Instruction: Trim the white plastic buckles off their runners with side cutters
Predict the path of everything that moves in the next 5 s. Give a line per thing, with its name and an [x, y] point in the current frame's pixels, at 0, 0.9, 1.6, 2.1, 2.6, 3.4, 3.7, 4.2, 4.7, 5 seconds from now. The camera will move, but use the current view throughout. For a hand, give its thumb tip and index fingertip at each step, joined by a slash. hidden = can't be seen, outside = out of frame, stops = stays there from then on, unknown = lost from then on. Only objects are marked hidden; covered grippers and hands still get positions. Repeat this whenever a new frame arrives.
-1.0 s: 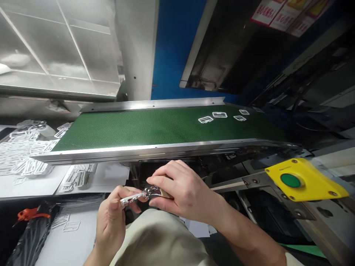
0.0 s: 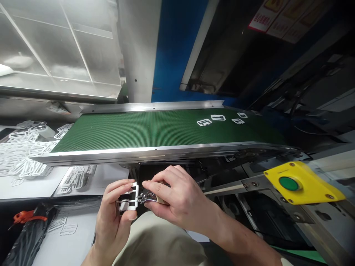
side cutters with tan handles: [151, 197] [148, 193] [139, 202] [137, 207] [152, 198] [129, 205] [120, 209] [109, 193] [105, 193] [106, 192]
white plastic buckle: [129, 198] [129, 196] [121, 207] [119, 212] [110, 209] [101, 194] [83, 195] [80, 196] [84, 200] [83, 198]
left hand: [132, 207]/[128, 186] [128, 201]/[133, 186] [102, 211]/[126, 210] [103, 216]/[127, 212] [87, 205]/[120, 210] [110, 193]/[112, 181] [78, 193]/[92, 182] [79, 196]/[89, 194] [80, 200]/[94, 197] [81, 197]/[95, 197]
right hand: [145, 202]/[144, 186] [144, 199]/[144, 186] [131, 212]/[132, 192] [130, 216]/[131, 200] [140, 213]/[135, 206] [122, 211]/[120, 213] [120, 201]/[107, 212] [97, 206]/[104, 181] [103, 204]/[99, 184] [100, 202]/[99, 184]

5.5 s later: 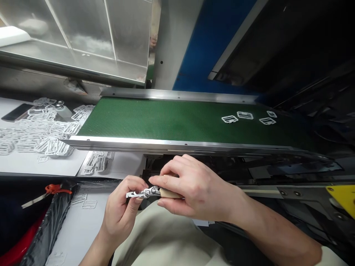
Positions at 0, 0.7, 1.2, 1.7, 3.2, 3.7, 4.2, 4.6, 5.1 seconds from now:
side cutters with tan handles: [161, 192] [154, 196] [158, 186] [160, 189] [169, 167] [189, 172] [210, 178] [192, 175] [176, 174]
white plastic buckle: [136, 195] [132, 199] [132, 200] [135, 199] [142, 184] [165, 180] [186, 177] [167, 177] [152, 180]
left hand: [138, 194]/[144, 193] [134, 197]/[140, 197] [131, 199]/[139, 199] [131, 197]/[144, 200] unknown
right hand: [158, 201]/[152, 182] [154, 201]/[149, 189] [152, 196]/[146, 182] [153, 205]/[149, 189] [159, 175]/[156, 169] unknown

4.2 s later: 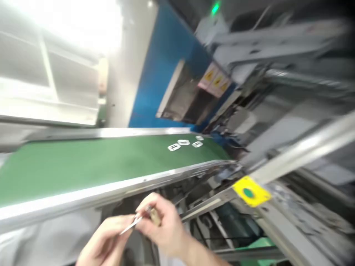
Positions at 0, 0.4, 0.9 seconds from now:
side cutters with tan handles: [154, 215] [135, 221] [117, 228]
white plastic buckle: [131, 225] [106, 238] [83, 255]
left hand: [127, 227]/[127, 220] [104, 242]/[105, 243] [81, 260]/[81, 262]
right hand: [126, 230]/[131, 218] [112, 236]/[117, 225] [90, 249]/[97, 236]

